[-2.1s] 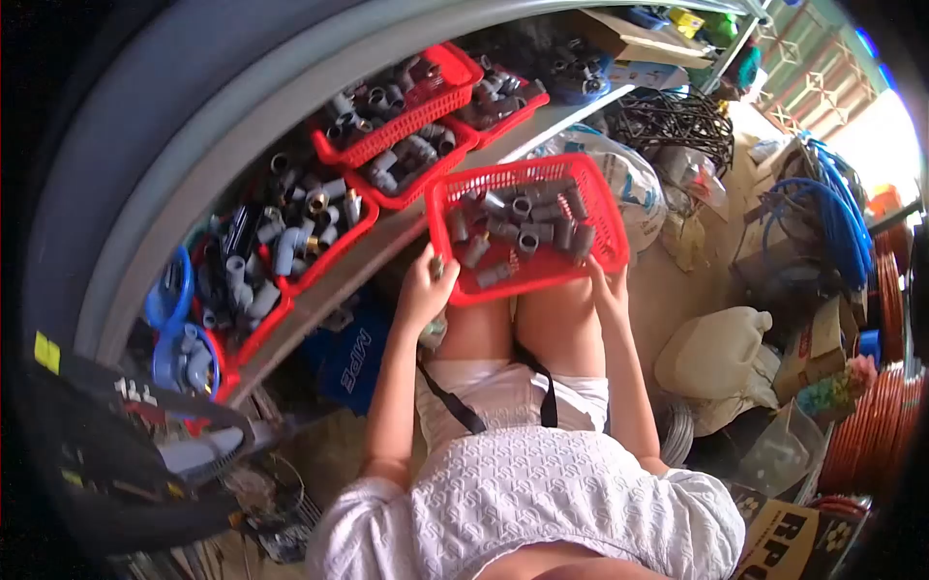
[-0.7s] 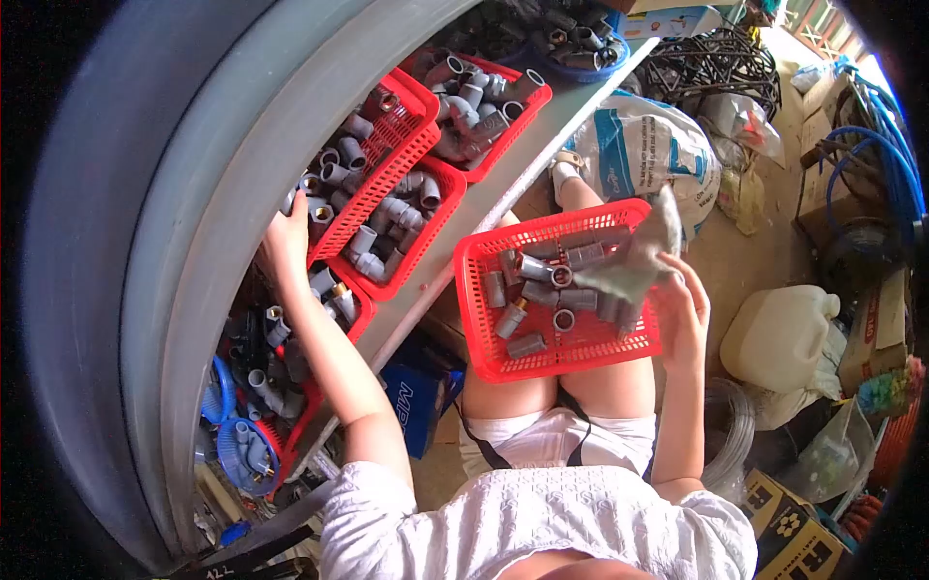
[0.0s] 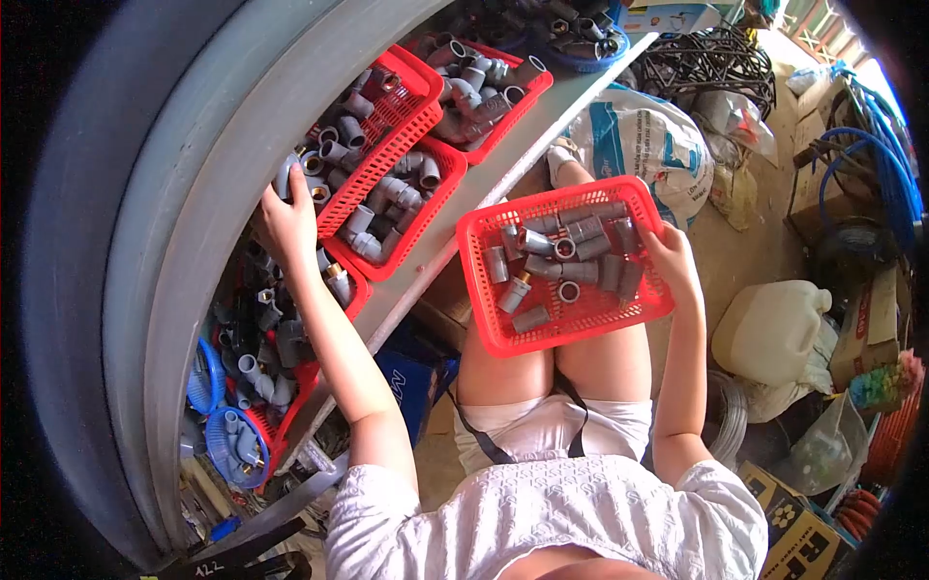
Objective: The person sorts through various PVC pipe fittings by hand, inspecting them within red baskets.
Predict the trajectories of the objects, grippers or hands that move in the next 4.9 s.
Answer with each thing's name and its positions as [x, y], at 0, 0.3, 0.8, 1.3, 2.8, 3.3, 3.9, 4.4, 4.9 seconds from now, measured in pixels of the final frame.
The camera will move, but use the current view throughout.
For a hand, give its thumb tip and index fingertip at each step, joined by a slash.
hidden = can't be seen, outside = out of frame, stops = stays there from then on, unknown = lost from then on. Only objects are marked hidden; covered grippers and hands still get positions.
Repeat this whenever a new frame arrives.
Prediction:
red plastic basket of gray fittings: [566, 267] [591, 264] [591, 266] [576, 274] [550, 283] stops
gray-green wiping cloth: hidden hidden hidden hidden [591, 46] [580, 66] [588, 103] [575, 85] [559, 76]
red plastic basket of gray and brass fittings: [359, 142] [360, 139] [354, 124] [361, 130] [382, 114] stops
left hand: [294, 169]/[269, 163] [353, 201]/[308, 156] [353, 190]/[343, 176] [351, 191]/[339, 175] [557, 68]/[551, 70] [563, 92]/[561, 83] [556, 84]/[534, 55] [571, 93]/[555, 81] [536, 92]/[541, 87]
right hand: [640, 225]/[638, 229] [666, 245]/[658, 246] [667, 242]/[658, 242] [664, 242]/[654, 244] [582, 101]/[590, 55] [591, 106]/[595, 62] [587, 80]/[581, 72] [583, 95]/[582, 77] [551, 109]/[550, 68]

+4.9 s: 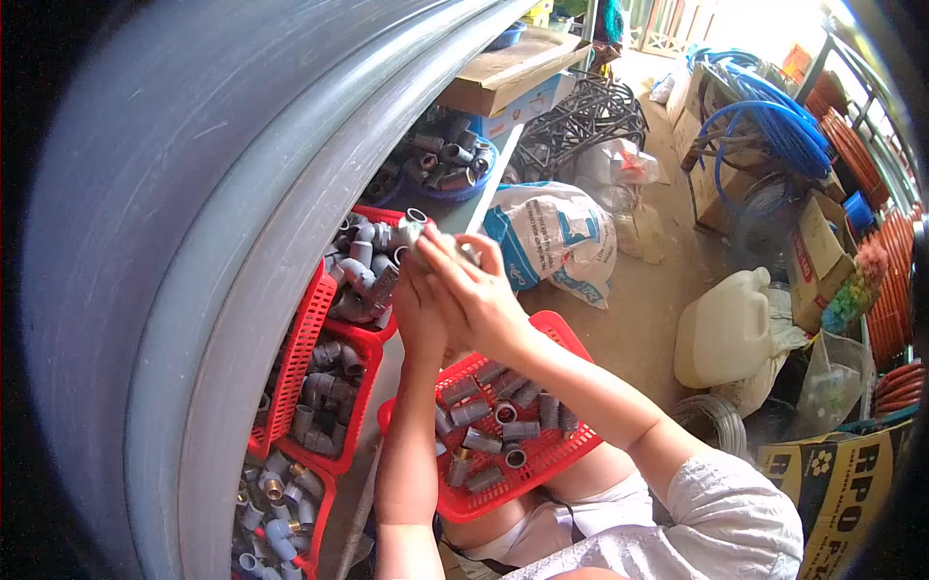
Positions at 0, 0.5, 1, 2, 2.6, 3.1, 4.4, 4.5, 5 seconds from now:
gray-green wiping cloth: [436, 244] [435, 240] [425, 252] [453, 240] [475, 272] [465, 268] [507, 261] [501, 253] [493, 246]
gray PVC elbow fitting: [422, 254] [432, 263] [420, 264] [457, 254] [474, 248] [482, 242] [494, 242] [492, 239] [493, 254]
left hand: [421, 259]/[425, 247] [415, 266]/[430, 264] [408, 266]/[418, 262] [452, 273]/[437, 241] [489, 275]/[443, 224] [467, 277]/[456, 253] [476, 286]/[492, 244] [485, 281]/[491, 238] [487, 266]/[482, 232]
right hand: [438, 279]/[425, 240] [450, 272]/[446, 221] [447, 299]/[440, 250] [448, 252]/[460, 226] [482, 227]/[464, 243] [486, 229]/[465, 242] [510, 221]/[477, 233] [502, 229]/[480, 236] [512, 221]/[486, 233]

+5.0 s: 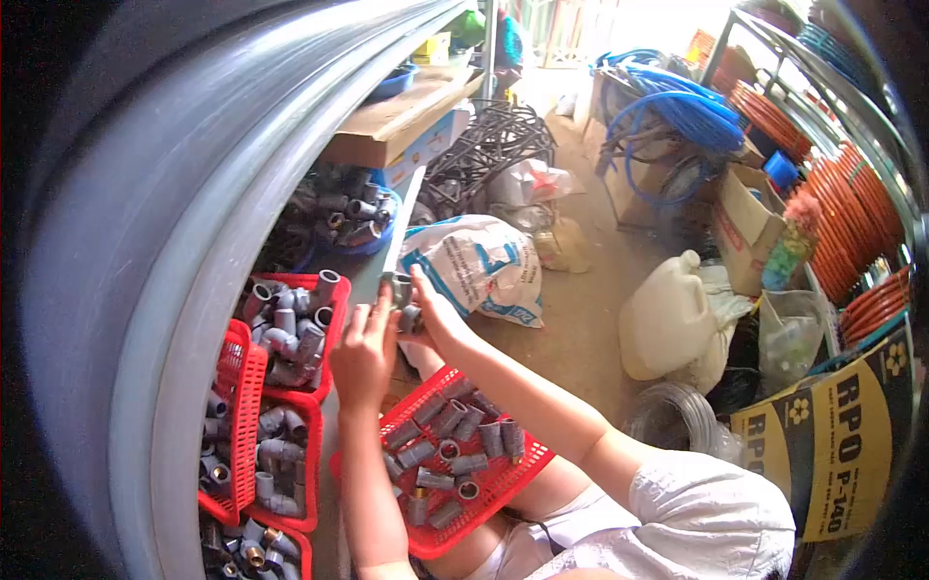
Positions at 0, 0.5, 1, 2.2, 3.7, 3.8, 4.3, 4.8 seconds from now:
gray-green wiping cloth: [398, 294] [395, 296] [418, 288] [413, 299] [407, 305] [418, 299] [418, 299] [426, 307]
gray PVC elbow fitting: [405, 300] [403, 304] [427, 280] [424, 310] [405, 287] [415, 277] [417, 277] [424, 285]
left hand: [396, 314]/[385, 283] [388, 320]/[383, 296] [419, 310]/[422, 281] [394, 309]/[396, 271] [394, 313]/[391, 289] [407, 323]/[403, 298] [406, 321]/[408, 295] [423, 331]/[429, 299]
right hand: [415, 267]/[396, 281] [409, 267]/[384, 291] [434, 245]/[412, 280] [414, 263]/[404, 297] [412, 260]/[394, 277] [424, 252]/[403, 271] [429, 255]/[401, 276] [436, 264]/[404, 284]

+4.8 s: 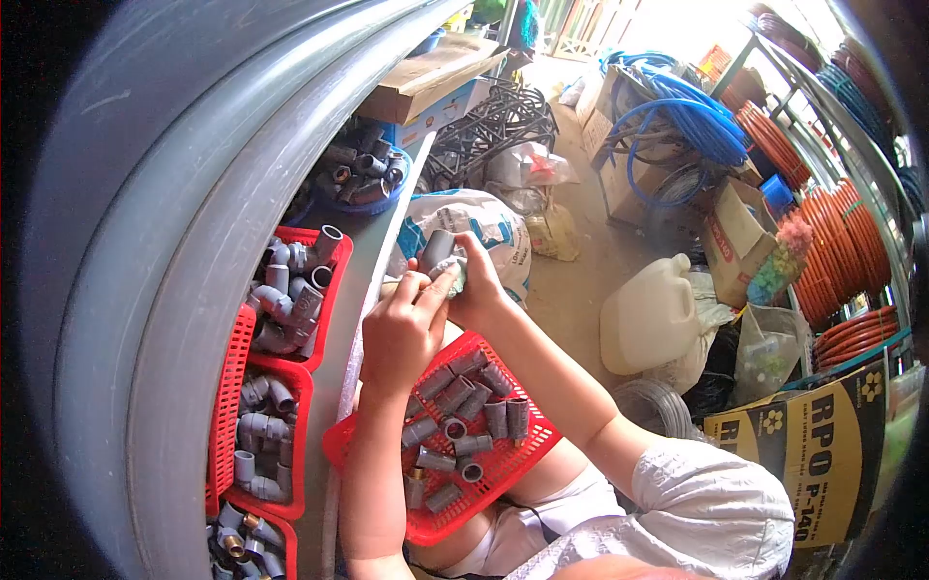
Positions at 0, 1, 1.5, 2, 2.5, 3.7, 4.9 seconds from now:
gray-green wiping cloth: [449, 275] [416, 267] [429, 268] [437, 276] [400, 251] [437, 269] [446, 267]
gray PVC elbow fitting: [440, 252] [428, 289] [435, 281] [426, 251] [417, 270] [432, 266] [430, 254]
left hand: [441, 302]/[454, 267] [405, 278]/[407, 251] [415, 283]/[419, 258] [436, 292]/[435, 274] [401, 278]/[398, 253] [424, 291]/[425, 250] [426, 288]/[435, 252]
right hand: [456, 231]/[419, 249] [424, 236]/[409, 254] [437, 224]/[423, 246] [435, 227]/[420, 238] [417, 241]/[402, 254] [431, 231]/[412, 249] [444, 226]/[420, 260]

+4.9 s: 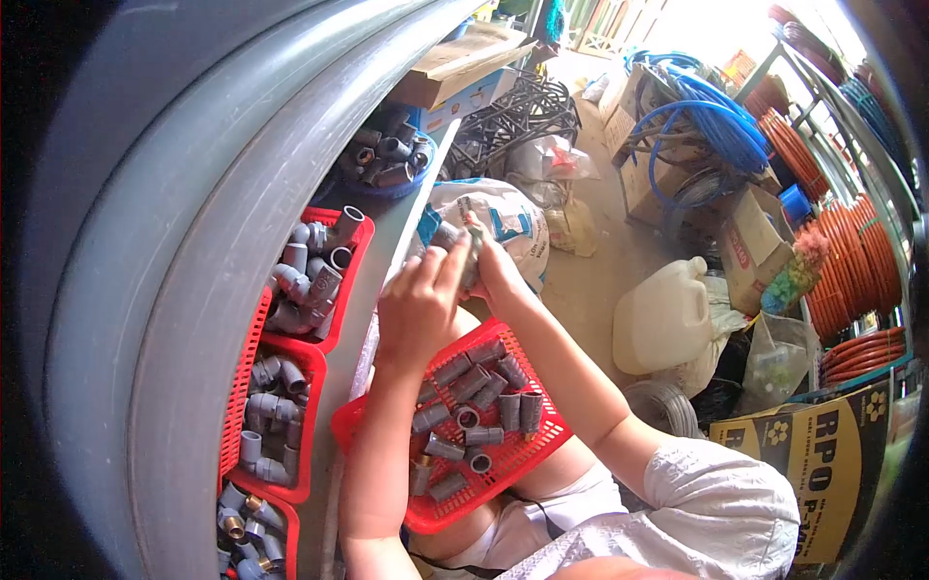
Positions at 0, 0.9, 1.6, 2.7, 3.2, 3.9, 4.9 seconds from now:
gray-green wiping cloth: [470, 254] [466, 256] [441, 251] [469, 261] [479, 266] [479, 269] [452, 255]
gray PVC elbow fitting: [453, 241] [449, 242] [471, 236] [455, 243] [484, 240] [484, 243] [454, 242]
left hand: [449, 274]/[460, 238] [451, 276]/[463, 251] [427, 278]/[449, 244] [447, 278]/[463, 254] [455, 282]/[470, 260] [457, 281]/[470, 262] [447, 279]/[442, 261]
right hand: [469, 213]/[442, 246] [467, 214]/[444, 237] [480, 215]/[452, 224] [472, 207]/[447, 233] [486, 212]/[467, 220] [481, 219]/[457, 233] [475, 213]/[446, 218]

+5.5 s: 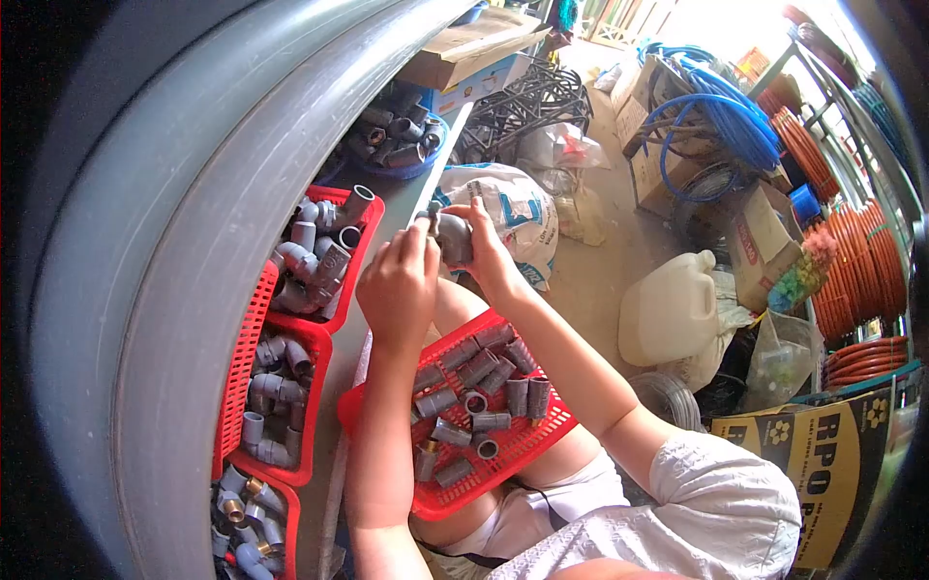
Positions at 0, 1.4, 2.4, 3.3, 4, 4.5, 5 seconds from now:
gray-green wiping cloth: [433, 225] [474, 235] [353, 313] [404, 401] [445, 210] stops
gray PVC elbow fitting: [453, 239] [462, 228] [413, 410] [437, 441] stops
small gray PVC fitting: hidden hidden hidden hidden [431, 184] [442, 225] [440, 223]
left hand: [435, 241]/[426, 225] [459, 254]/[463, 230] [322, 266]/[318, 258] [389, 368]/[372, 348] [443, 233]/[453, 203] [432, 228]/[437, 201] [431, 227]/[437, 202]
right hand: [477, 196]/[437, 211] [450, 245]/[458, 186] [443, 442]/[413, 426] [198, 365]/[183, 338] [448, 175]/[425, 187] [446, 201]/[429, 216] [446, 201]/[423, 197]

